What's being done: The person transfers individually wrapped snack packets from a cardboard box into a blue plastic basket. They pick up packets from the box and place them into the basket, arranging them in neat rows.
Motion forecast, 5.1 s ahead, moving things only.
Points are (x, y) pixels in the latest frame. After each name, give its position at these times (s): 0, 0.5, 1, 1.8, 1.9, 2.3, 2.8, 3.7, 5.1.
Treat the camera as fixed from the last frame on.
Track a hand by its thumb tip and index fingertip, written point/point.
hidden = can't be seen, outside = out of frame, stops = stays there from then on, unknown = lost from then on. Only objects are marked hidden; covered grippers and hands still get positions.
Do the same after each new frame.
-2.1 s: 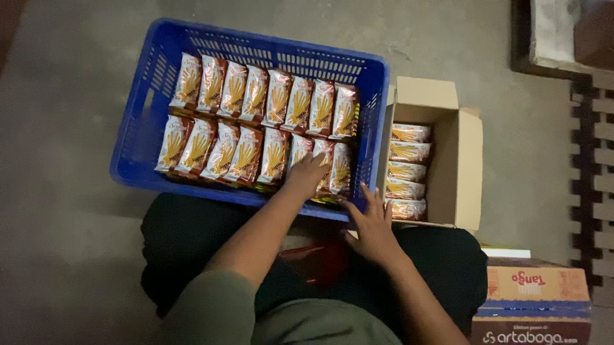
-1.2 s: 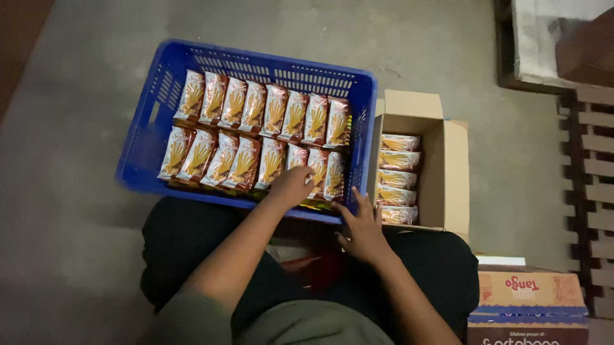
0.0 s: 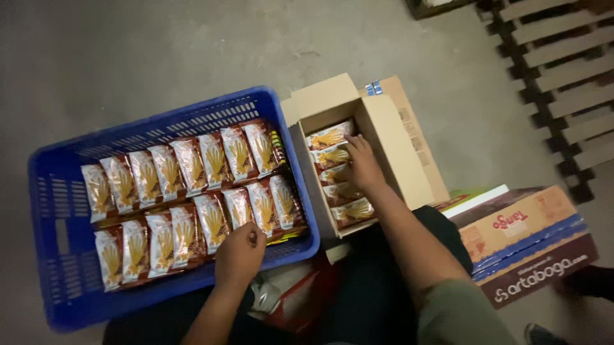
white and brown snack packet: (332, 156) (332, 156) (337, 152) (343, 157) (345, 163) (318, 221) (289, 261) (259, 207) (260, 206)
left hand: (259, 232)/(260, 246) (258, 234)/(256, 248) (260, 235)/(258, 248) (261, 232)/(260, 244) (262, 233)/(259, 242) (286, 265)/(272, 242) (289, 270)/(286, 239) (267, 224)/(248, 224) (297, 228)/(282, 196)
right hand: (350, 165)/(341, 146) (361, 166)/(351, 133) (336, 178)/(317, 153) (342, 178)/(332, 159) (341, 189)/(328, 172) (327, 239)/(305, 210) (308, 270)/(296, 243) (309, 244)/(318, 206) (325, 242)/(321, 202)

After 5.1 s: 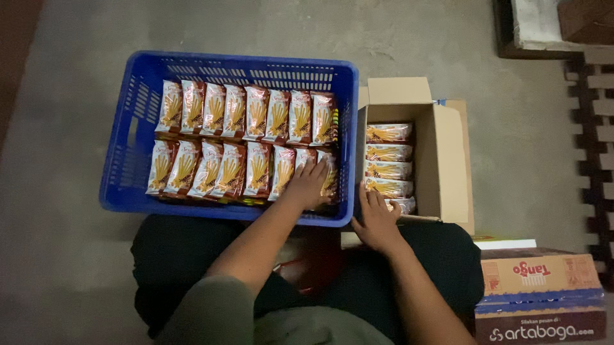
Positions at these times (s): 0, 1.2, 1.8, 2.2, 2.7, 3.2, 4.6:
white and brown snack packet: (389, 133) (389, 133) (389, 133) (389, 133) (389, 133) (385, 135) (387, 148)
left hand: (329, 200)/(326, 167) (321, 177)/(317, 165) (314, 211)/(314, 207) (317, 211)/(317, 208) (321, 207)/(320, 208) (317, 206)/(313, 213) (320, 201)/(315, 209)
right hand: (352, 220)/(361, 184) (358, 231)/(359, 181) (376, 220)/(374, 219) (369, 224)/(368, 221) (396, 207)/(388, 198) (405, 148)/(396, 133) (390, 167)/(402, 151)

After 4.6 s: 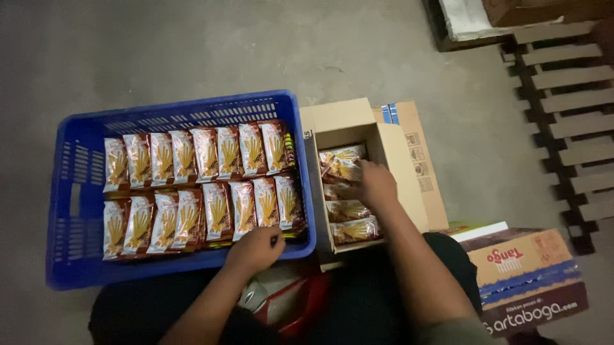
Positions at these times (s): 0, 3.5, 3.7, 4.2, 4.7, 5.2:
white and brown snack packet: (342, 171) (113, 163) stops
left hand: (283, 240)/(280, 248) (134, 156)/(134, 145) (173, 204)/(181, 203) (240, 242)/(243, 235) (243, 234)/(242, 239) (243, 234)/(242, 241)
right hand: (351, 188)/(359, 171) (340, 250)/(335, 222) (316, 261)/(308, 232) (290, 267)/(285, 235) (353, 220)/(342, 212) (357, 226)/(353, 224)

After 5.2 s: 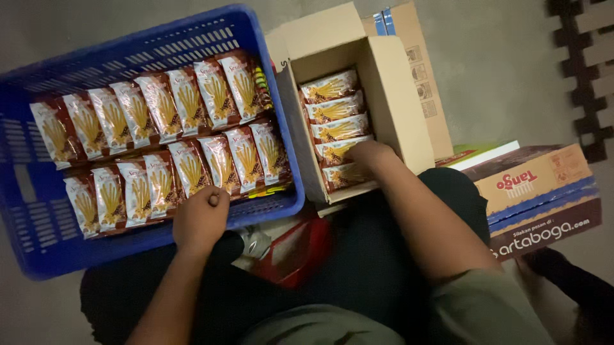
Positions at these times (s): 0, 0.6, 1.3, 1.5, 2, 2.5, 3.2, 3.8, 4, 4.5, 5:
white and brown snack packet: (340, 129) (340, 129) (339, 128) (340, 129) (332, 170) (243, 257) (69, 213) (67, 110) (69, 104) (66, 113) (74, 112)
left hand: (226, 194)/(227, 201) (226, 191)/(228, 201) (224, 191)/(227, 199) (224, 192)/(226, 201) (224, 198)/(227, 198) (249, 268)/(243, 240) (100, 233)/(82, 228) (91, 126)/(79, 119) (98, 118)/(81, 115) (93, 133)/(71, 116) (102, 126)/(94, 117)
right hand: (359, 163)/(354, 161) (363, 157)/(363, 151) (359, 141)/(355, 137) (357, 156)/(355, 138) (358, 190)/(356, 154) (284, 258)/(259, 231) (258, 205)/(246, 194) (262, 198)/(241, 190) (270, 194)/(252, 185) (280, 194)/(257, 184) (250, 192)/(237, 190)

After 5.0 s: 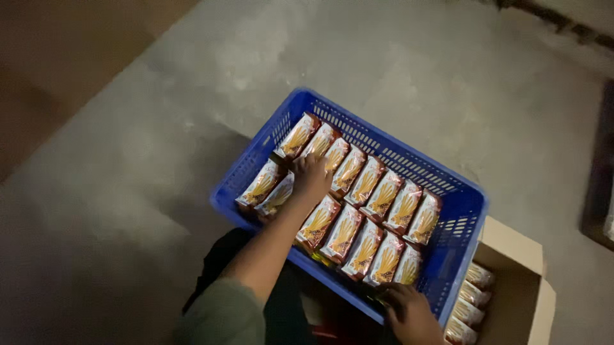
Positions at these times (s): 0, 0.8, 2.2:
left hand: (329, 172)/(326, 162) (368, 288)/(361, 278) (374, 272)/(360, 272)
right hand: (389, 309)/(377, 295) (410, 344)/(412, 329) (450, 325)/(449, 317)

